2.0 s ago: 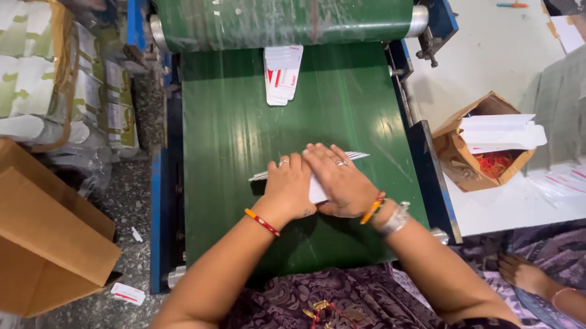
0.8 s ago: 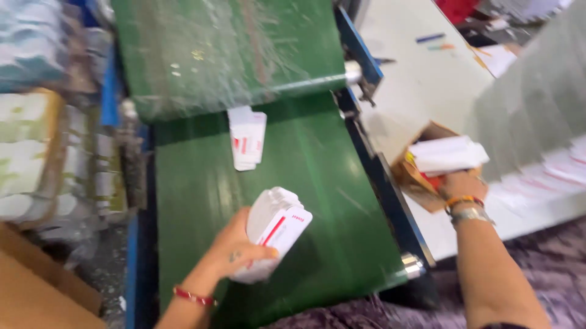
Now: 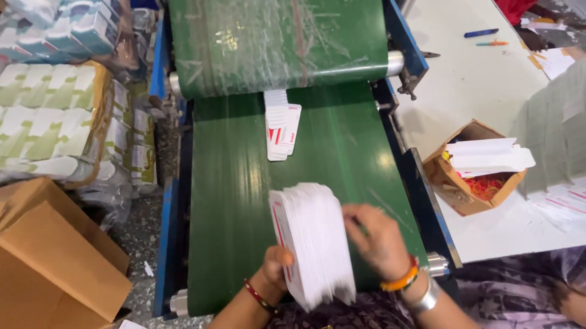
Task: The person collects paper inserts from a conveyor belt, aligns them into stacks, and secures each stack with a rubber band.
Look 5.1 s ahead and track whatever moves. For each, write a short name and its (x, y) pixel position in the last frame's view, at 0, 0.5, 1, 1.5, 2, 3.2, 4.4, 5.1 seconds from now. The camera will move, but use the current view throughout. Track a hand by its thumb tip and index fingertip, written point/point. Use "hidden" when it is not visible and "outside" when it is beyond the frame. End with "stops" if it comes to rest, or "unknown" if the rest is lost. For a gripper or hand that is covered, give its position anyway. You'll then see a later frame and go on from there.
stack of white paper inserts: (313, 243) (313, 225) (279, 200) (280, 195) (323, 223) (541, 264) hidden hidden
small bunch of red-and-white inserts: (282, 135) (282, 135) (282, 135) (282, 135) (282, 135) (285, 189) (319, 234) (317, 228)
red rubber band: hidden hidden (305, 247) (299, 232) hidden hidden hidden hidden
left hand: (292, 258)/(331, 225) (308, 252)/(290, 201) (271, 208)/(295, 189) (277, 211)/(290, 186) (315, 251)/(295, 193) (270, 189)/(261, 189) (295, 203)/(324, 213) (290, 211)/(320, 212)
right hand: (346, 221)/(343, 209) (380, 264)/(355, 214) (345, 280)/(322, 263) (368, 266)/(351, 236) (364, 245)/(377, 196) (519, 281)/(565, 287) (327, 239)/(322, 227) (322, 232)/(322, 221)

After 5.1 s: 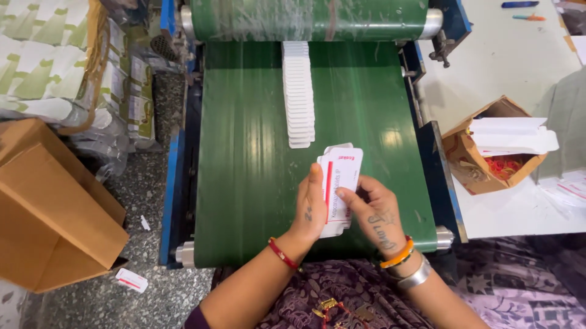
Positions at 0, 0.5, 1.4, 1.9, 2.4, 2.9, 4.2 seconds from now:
small bunch of red-and-white inserts: (338, 188) (382, 166) (390, 142) (479, 148) (452, 171) (460, 170) (389, 210)
few flat white carton blanks: (512, 136) (512, 136) (544, 114) (466, 175) (429, 180) (438, 176) hidden
left hand: (312, 168)/(341, 173) (341, 182)/(343, 173) (322, 181)/(337, 174) (434, 170)/(423, 171) (419, 178)/(419, 176) (425, 179)/(423, 164) (302, 207)/(288, 202)
right hand: (342, 194)/(341, 183) (345, 189)/(351, 175) (532, 138)/(532, 125) (456, 187)/(473, 162) (432, 189)/(449, 169) (434, 191)/(442, 178) (389, 201)/(387, 193)

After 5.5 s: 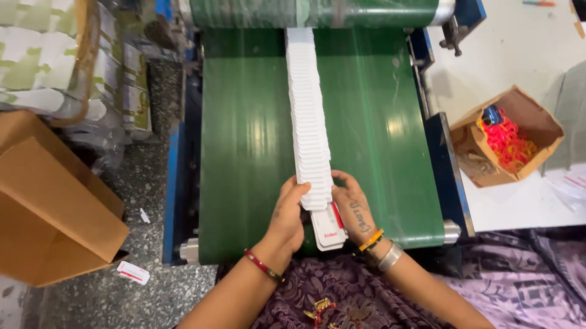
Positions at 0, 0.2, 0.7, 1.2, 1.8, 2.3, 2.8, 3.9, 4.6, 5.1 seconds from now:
stack of white paper inserts: (309, 123) (308, 122) (321, 80) (317, 136) (348, 188) (321, 172) (313, 173) (301, 175) (349, 184) (332, 190)
thin batch of white inserts: hidden hidden hidden hidden (307, 52) (307, 52) (307, 52) (307, 52) (302, 70) (323, 124)
left hand: (305, 185)/(309, 172) (302, 151)/(286, 150) (300, 40)/(294, 44) (308, 120)/(295, 99) (333, 228)/(303, 153) (308, 187)/(325, 146) (302, 190)/(320, 140) (292, 204)/(294, 148) (288, 76)/(290, 82) (280, 144)/(284, 133)
right hand: (331, 188)/(329, 174) (344, 156)/(319, 155) (329, 36)/(303, 51) (325, 119)/(317, 113) (332, 226)/(338, 185) (390, 194)/(398, 150) (320, 212)/(327, 157) (307, 198)/(302, 149) (360, 211)/(350, 162) (345, 215)/(332, 167)

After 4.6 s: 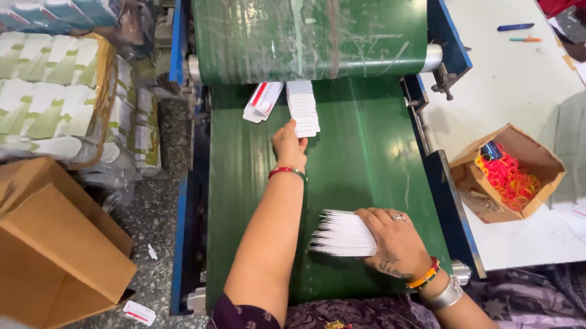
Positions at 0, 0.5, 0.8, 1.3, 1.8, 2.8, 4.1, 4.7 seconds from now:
stack of white paper inserts: (353, 234) (334, 241) (314, 225) (331, 222) (332, 217) (327, 248) (318, 207) (343, 232)
thin batch of white inserts: (305, 119) (324, 183) hidden hidden hidden hidden hidden hidden
left hand: (292, 119)/(295, 123) (284, 188)/(289, 177) (302, 211)/(308, 202) (318, 246)/(318, 195) (316, 248)/(307, 206) (313, 276)/(348, 241) (318, 235)/(340, 199) (312, 244)/(296, 190)
right hand: (365, 259)/(354, 209) (350, 263)/(336, 215) (326, 250)/(319, 197) (360, 224)/(367, 176) (500, 178)/(504, 174) (363, 240)/(364, 233) (385, 285)/(398, 230) (375, 266)/(382, 203)

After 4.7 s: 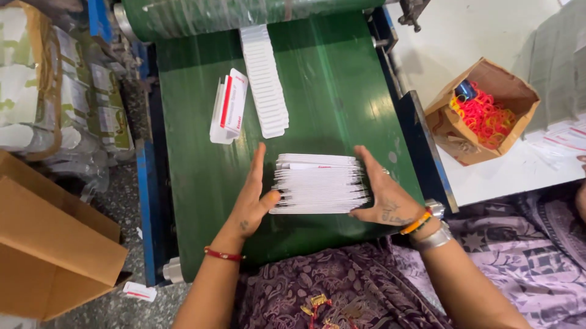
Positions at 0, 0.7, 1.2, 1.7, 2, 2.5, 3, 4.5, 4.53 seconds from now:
stack of white paper inserts: (318, 185) (314, 199) (318, 205) (328, 209) (340, 186) (338, 199) (340, 206) hidden hidden
small bunch of red-and-white inserts: (229, 107) (229, 107) (229, 107) (229, 107) (229, 107) (229, 107) (229, 107) (321, 203) (325, 201)
left hand: (286, 199)/(266, 149) (299, 177)/(297, 168) (327, 239)/(306, 172) (311, 221)/(296, 174) (326, 197)/(306, 153) (357, 217)/(329, 173) (319, 182)/(311, 158) (308, 181)/(290, 142) (312, 188)/(293, 148)
right hand: (354, 214)/(355, 151) (320, 232)/(321, 180) (323, 235)/(329, 173) (344, 227)/(359, 170) (361, 193)/(374, 148) (340, 226)/(348, 169) (350, 233)/(352, 188) (320, 189)/(317, 165) (325, 185)/(321, 165)

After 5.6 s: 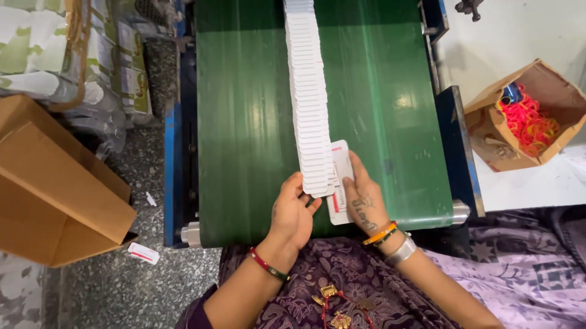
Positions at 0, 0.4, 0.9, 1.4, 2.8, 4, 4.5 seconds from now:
stack of white paper inserts: (309, 99) (312, 95) (321, 59) (318, 104) (315, 150) (352, 134) (331, 141)
thin batch of white inserts: hidden hidden hidden (296, 25) (296, 25) (299, 31) (330, 82)
left hand: (297, 176)/(306, 172) (311, 150)/(316, 140) outside/(302, 10) (309, 74)/(300, 54) (306, 175)/(316, 116) (285, 25)/(290, 29) (299, 91)/(298, 83)
right hand: (348, 178)/(355, 150) (349, 140)/(322, 138) outside/(306, 4) (322, 69)/(317, 61) (378, 142)/(400, 110) (357, 160)/(363, 111) (345, 170)/(338, 119)

